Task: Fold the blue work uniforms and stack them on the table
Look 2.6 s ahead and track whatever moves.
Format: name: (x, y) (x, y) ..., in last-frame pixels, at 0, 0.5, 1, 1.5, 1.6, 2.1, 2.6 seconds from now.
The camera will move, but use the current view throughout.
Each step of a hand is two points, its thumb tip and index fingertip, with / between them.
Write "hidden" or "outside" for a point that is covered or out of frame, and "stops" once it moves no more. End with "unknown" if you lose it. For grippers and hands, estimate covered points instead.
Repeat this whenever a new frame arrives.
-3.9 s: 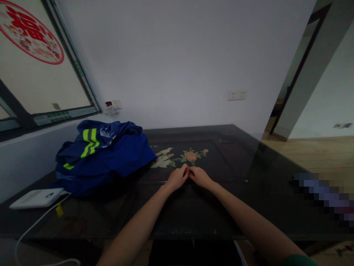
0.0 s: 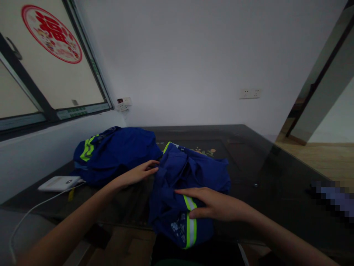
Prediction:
blue work shirt with reflective stripes: (187, 189) (185, 192) (191, 194) (191, 193) (191, 193) (191, 197) (196, 200)
left hand: (159, 168)/(160, 163) (168, 168)/(164, 159) (167, 178)/(168, 173) (164, 160)/(168, 160) (160, 162)/(165, 162) (165, 213)/(168, 189) (171, 209)/(175, 200)
right hand: (188, 216)/(174, 192) (166, 164)/(166, 152) (209, 162)/(206, 153) (199, 163)/(192, 148) (193, 163)/(185, 144) (191, 173)/(185, 166) (197, 171)/(197, 167)

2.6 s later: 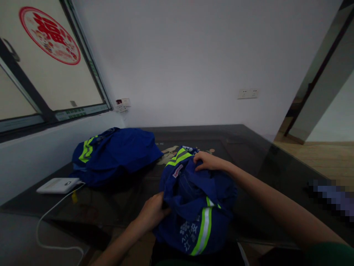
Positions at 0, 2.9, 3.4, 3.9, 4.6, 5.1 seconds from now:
blue work shirt with reflective stripes: (195, 199) hidden hidden (194, 113) (196, 123) (193, 127)

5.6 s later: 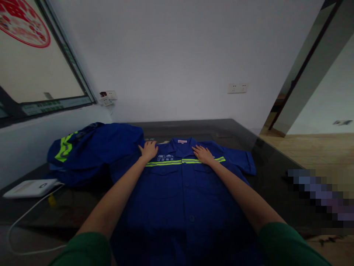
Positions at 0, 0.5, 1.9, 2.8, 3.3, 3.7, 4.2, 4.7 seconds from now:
blue work shirt with reflective stripes: (187, 198) (187, 198) (187, 198) (182, 192) (182, 202) (179, 203) (179, 203) (178, 200)
left hand: (158, 147)/(157, 144) (134, 149)/(135, 147) (143, 158)/(141, 152) (158, 148)/(160, 143) (158, 154)/(158, 150) (166, 155)/(168, 150) (163, 153)/(163, 148) (164, 150)/(163, 149)

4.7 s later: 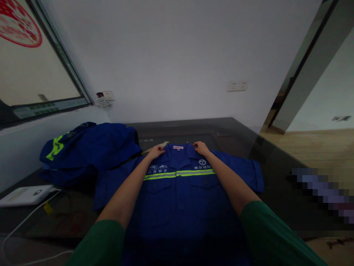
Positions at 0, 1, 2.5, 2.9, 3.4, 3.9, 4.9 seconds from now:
blue work shirt with reflective stripes: (180, 204) (181, 203) (182, 206) (184, 200) (185, 199) (186, 195) (186, 191)
left hand: (164, 151)/(163, 151) (163, 136)/(159, 141) (148, 164)/(149, 159) (154, 156)/(153, 151) (149, 158)/(149, 153) unknown
right hand: (195, 149)/(192, 147) (195, 136)/(193, 139) (216, 158)/(213, 153) (218, 152)/(217, 146) (225, 150)/(225, 145) (213, 155)/(213, 149) (204, 160)/(206, 153)

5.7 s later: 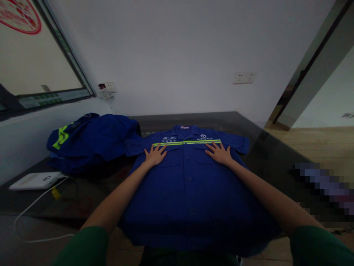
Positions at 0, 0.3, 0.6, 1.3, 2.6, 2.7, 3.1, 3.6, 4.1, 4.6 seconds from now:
blue work shirt with reflective stripes: (189, 181) (190, 180) (190, 174) (191, 161) stops

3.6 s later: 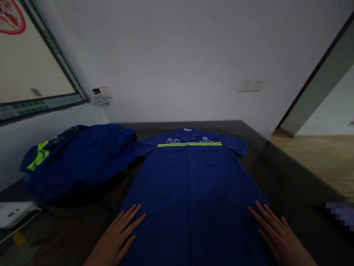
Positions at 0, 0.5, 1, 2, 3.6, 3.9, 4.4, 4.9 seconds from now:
blue work shirt with reflective stripes: (193, 188) (193, 188) (193, 188) (197, 189) (209, 190) stops
left hand: (134, 234)/(145, 216) (130, 229)/(140, 215) (134, 158)/(134, 155) (145, 142)/(141, 144) (182, 151)/(185, 148) (182, 170)/(184, 163) (170, 256)/(188, 223) outside/(189, 230)
right hand: (256, 232)/(247, 210) (255, 233)/(244, 216) (137, 244)/(133, 243) (137, 244)/(133, 244) unknown

